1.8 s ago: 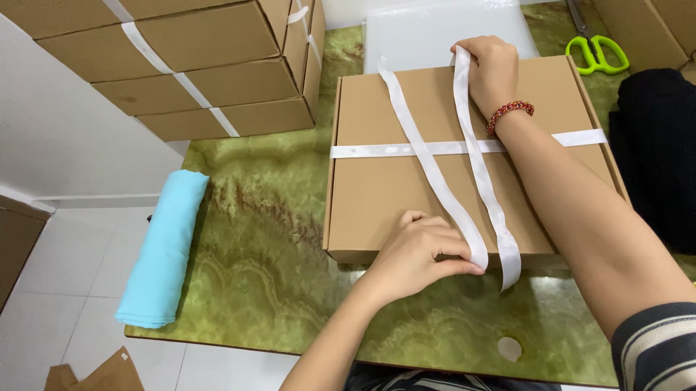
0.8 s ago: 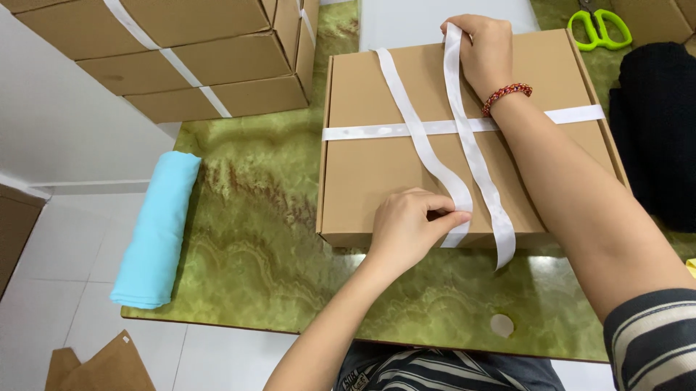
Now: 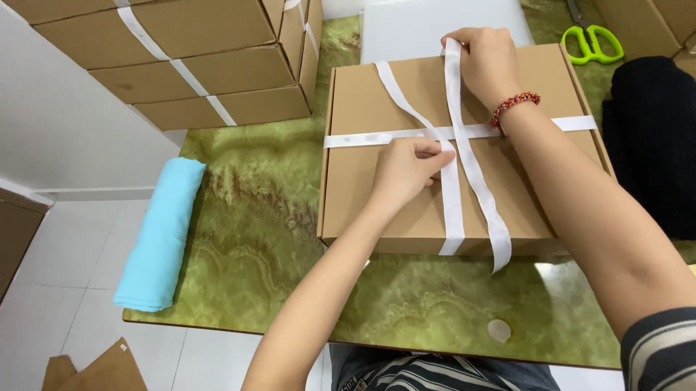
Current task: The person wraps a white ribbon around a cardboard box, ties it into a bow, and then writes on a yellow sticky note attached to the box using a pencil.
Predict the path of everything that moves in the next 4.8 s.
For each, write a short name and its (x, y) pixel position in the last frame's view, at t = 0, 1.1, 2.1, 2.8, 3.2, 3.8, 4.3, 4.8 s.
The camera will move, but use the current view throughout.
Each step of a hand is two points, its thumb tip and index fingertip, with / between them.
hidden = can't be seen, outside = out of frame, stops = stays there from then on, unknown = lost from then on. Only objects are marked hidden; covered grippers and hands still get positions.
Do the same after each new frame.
left hand: (452, 152)/(447, 164) (436, 95)/(435, 83) (439, 81)/(445, 82) (467, 104)/(457, 108) (469, 106)/(453, 84) (462, 108)/(447, 77) (435, 108)/(439, 85) (435, 107)/(421, 73)
right hand: (456, 46)/(446, 53) (466, 170)/(462, 193) (492, 32)/(489, 57) (468, 60)/(472, 69) (465, 93)/(469, 108) (479, 149)/(481, 143) (501, 242)/(501, 251) (506, 279)/(495, 279)

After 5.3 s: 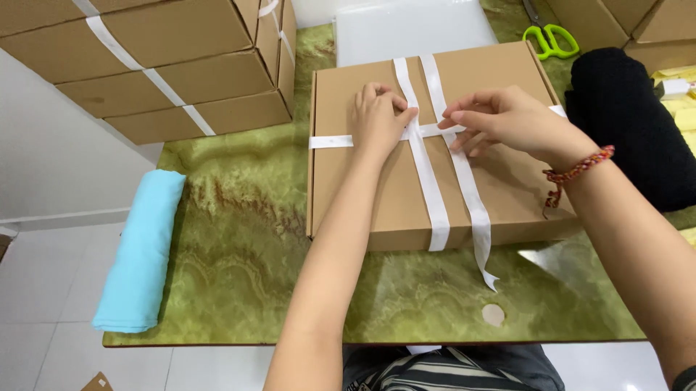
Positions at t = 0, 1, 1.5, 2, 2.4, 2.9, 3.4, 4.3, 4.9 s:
white satin ribbon: (431, 130) (447, 134) (440, 134) (440, 133) (437, 133) (433, 132) (436, 129) stops
left hand: (415, 112)/(404, 111) (395, 96)/(396, 111) (420, 114)/(415, 110) (426, 146)/(422, 120) (407, 103)/(409, 101) (423, 116)/(418, 119) (435, 90)/(413, 78) (466, 134)/(437, 129) (467, 138)/(435, 136)
right hand: (453, 116)/(445, 118) (481, 168)/(447, 173) (476, 164)/(441, 164) (460, 159)/(431, 163) (462, 149)/(432, 149) (447, 134)/(431, 133) (430, 49)/(435, 61) (421, 74)/(428, 83) (422, 75)/(428, 85)

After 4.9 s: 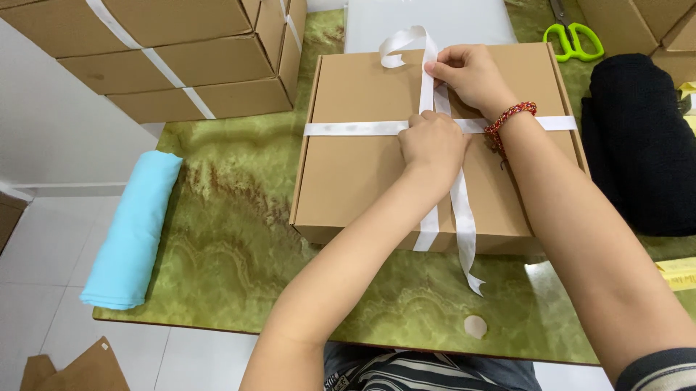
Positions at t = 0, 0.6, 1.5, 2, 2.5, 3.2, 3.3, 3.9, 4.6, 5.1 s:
white satin ribbon: (444, 126) (447, 121) (442, 121) (425, 120) (424, 144) (428, 143) (429, 140) (429, 143) (427, 145) (425, 135)
flat brown cardboard box: (442, 144) (438, 144) (437, 146) (429, 148) (431, 158) (435, 157) stops
left hand: (471, 135)/(438, 130) (462, 119)/(452, 130) (447, 130)/(440, 120) (410, 128)/(434, 109) (409, 150)/(430, 149) (398, 144)/(408, 153) (404, 143)/(411, 151) (403, 146)/(411, 157) (395, 158)/(411, 142) (416, 139)/(444, 119)
right hand: (427, 65)/(433, 75) (428, 61)/(436, 75) (443, 44)/(446, 63) (459, 34)/(460, 58) (467, 77)/(469, 96) (499, 116)/(513, 117) (477, 133)/(488, 129) (457, 140)/(465, 139) (477, 135)/(480, 156) (484, 95)/(466, 115)

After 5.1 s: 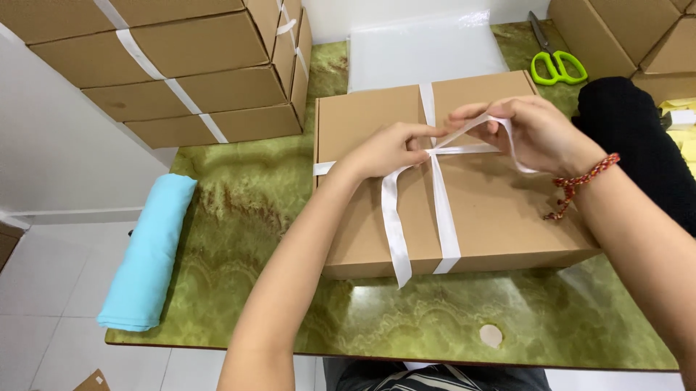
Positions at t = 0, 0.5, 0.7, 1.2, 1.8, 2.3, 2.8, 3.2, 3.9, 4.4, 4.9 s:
white satin ribbon: (433, 152) (430, 169) (432, 166) (436, 151) (442, 169) (437, 162) (435, 161) (436, 159) (438, 158) (439, 156) (444, 168)
left hand: (425, 155)/(449, 137) (420, 180)/(414, 166) (408, 191)/(400, 185) (434, 106)/(433, 123) (456, 142)/(449, 158) (447, 141)/(447, 148) (440, 153)/(452, 137) (451, 154)/(458, 138) (451, 155)/(454, 140) (444, 151)/(437, 130) (440, 164)/(459, 165)
right hand: (486, 115)/(471, 133) (454, 156)/(459, 176) (450, 155)/(450, 176) (468, 136)/(461, 149) (466, 139)/(466, 159) (455, 153)/(447, 160) (447, 154)/(434, 151) (446, 156)/(428, 151) (442, 164)/(438, 152) (441, 159)/(450, 144) (461, 160)/(457, 138)

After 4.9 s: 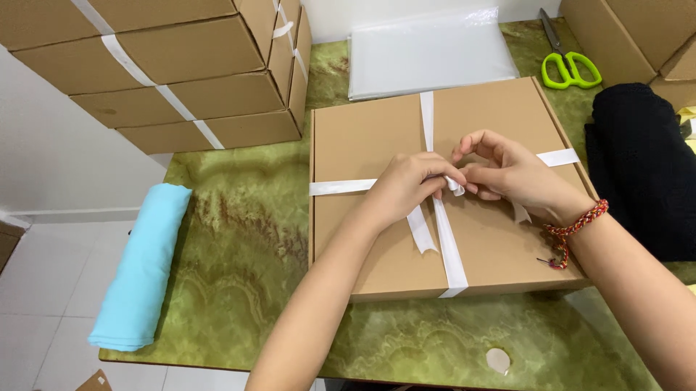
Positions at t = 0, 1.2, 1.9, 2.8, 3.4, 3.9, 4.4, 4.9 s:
white satin ribbon: (446, 185) (446, 175) (432, 175) (436, 174) (433, 170) stops
left hand: (442, 181)/(462, 183) (438, 174)/(459, 169) (391, 189)/(393, 190) (408, 155)/(415, 138) (408, 169)/(399, 124) (394, 190)/(397, 156) (391, 191)/(391, 175) (401, 195)/(378, 174)
right hand: (465, 176)/(460, 152) (467, 163)/(457, 179) (496, 158)/(490, 166) (458, 186)/(466, 198) (484, 153)/(486, 156) (471, 152)/(475, 141) (464, 186)/(463, 180) (469, 204)/(464, 176)

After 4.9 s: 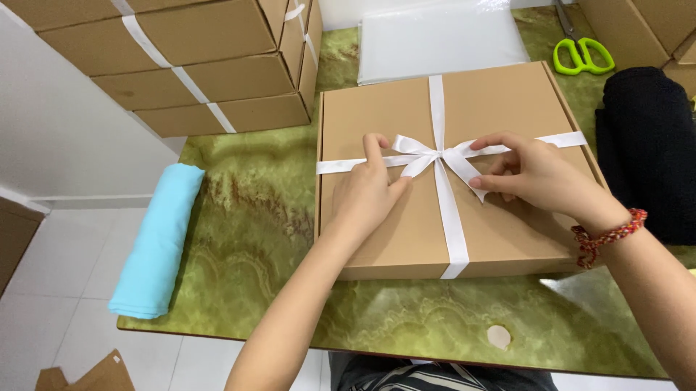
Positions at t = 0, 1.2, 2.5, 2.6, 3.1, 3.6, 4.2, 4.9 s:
left hand: (408, 176)/(385, 154) (657, 211)/(624, 215) (661, 210)/(636, 217) (659, 210)/(635, 216) (655, 208)/(633, 215) (655, 208)/(634, 215) (672, 194)/(666, 196) outside
right hand: (475, 184)/(471, 158) outside outside outside outside outside outside outside

